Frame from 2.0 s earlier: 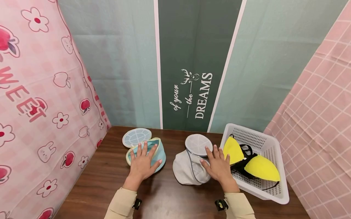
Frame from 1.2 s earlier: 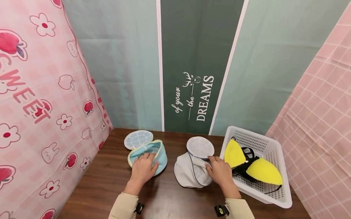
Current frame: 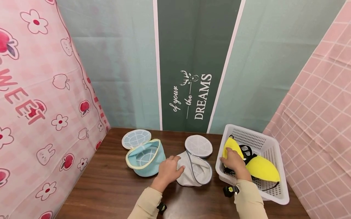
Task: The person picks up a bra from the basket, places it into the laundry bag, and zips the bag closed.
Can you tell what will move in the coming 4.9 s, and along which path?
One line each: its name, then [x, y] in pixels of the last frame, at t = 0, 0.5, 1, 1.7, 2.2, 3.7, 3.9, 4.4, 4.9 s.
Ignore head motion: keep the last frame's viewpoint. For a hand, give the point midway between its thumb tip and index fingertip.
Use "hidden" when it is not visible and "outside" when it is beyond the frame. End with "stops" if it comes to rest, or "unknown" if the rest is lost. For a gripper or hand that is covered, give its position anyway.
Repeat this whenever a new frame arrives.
left hand: [185, 164] [190, 164] [193, 165] [189, 164] [188, 158] [191, 155] [191, 154] [188, 156] [187, 157]
right hand: [229, 155] [231, 154] [232, 152] [238, 153] [238, 155] [252, 155] [256, 155] [265, 160] unknown

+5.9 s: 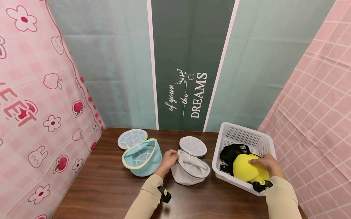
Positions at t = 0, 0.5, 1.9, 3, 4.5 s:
yellow bra with black straps: [249, 167] [248, 169] [252, 152] [225, 144] [204, 148]

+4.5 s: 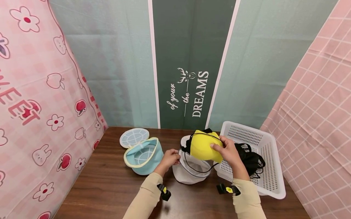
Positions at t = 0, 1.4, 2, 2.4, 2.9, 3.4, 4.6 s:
yellow bra with black straps: [205, 147] [192, 165] [188, 162] [189, 159] [193, 157] [193, 162] [191, 164]
left hand: [184, 157] [185, 158] [185, 158] [186, 159] [187, 159] [187, 160] [189, 163]
right hand: [216, 144] [195, 165] [194, 164] [196, 164] [197, 162] [197, 162] [195, 159]

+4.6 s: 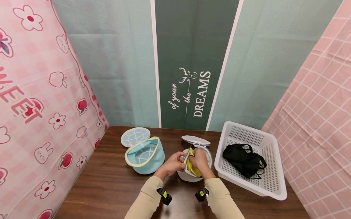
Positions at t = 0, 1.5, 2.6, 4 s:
right hand: [196, 159] [190, 164] [188, 165] [189, 162]

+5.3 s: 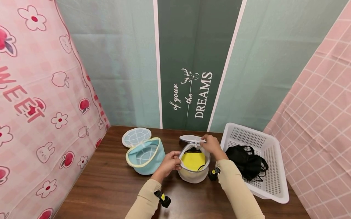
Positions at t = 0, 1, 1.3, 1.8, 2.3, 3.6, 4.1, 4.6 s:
left hand: [185, 160] [185, 159] [185, 160] [185, 160] [184, 160] [182, 158] [180, 156] [178, 155]
right hand: [205, 142] [209, 143] [210, 143] [212, 139] [211, 138] [215, 136] [213, 136] [213, 139]

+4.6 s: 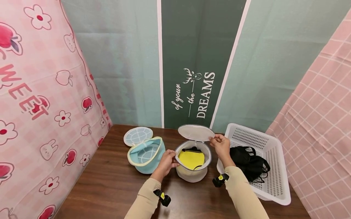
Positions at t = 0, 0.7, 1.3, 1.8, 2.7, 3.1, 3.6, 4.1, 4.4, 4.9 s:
right hand: [215, 139] [212, 144] [213, 145] [215, 148] [215, 149] [212, 144] stops

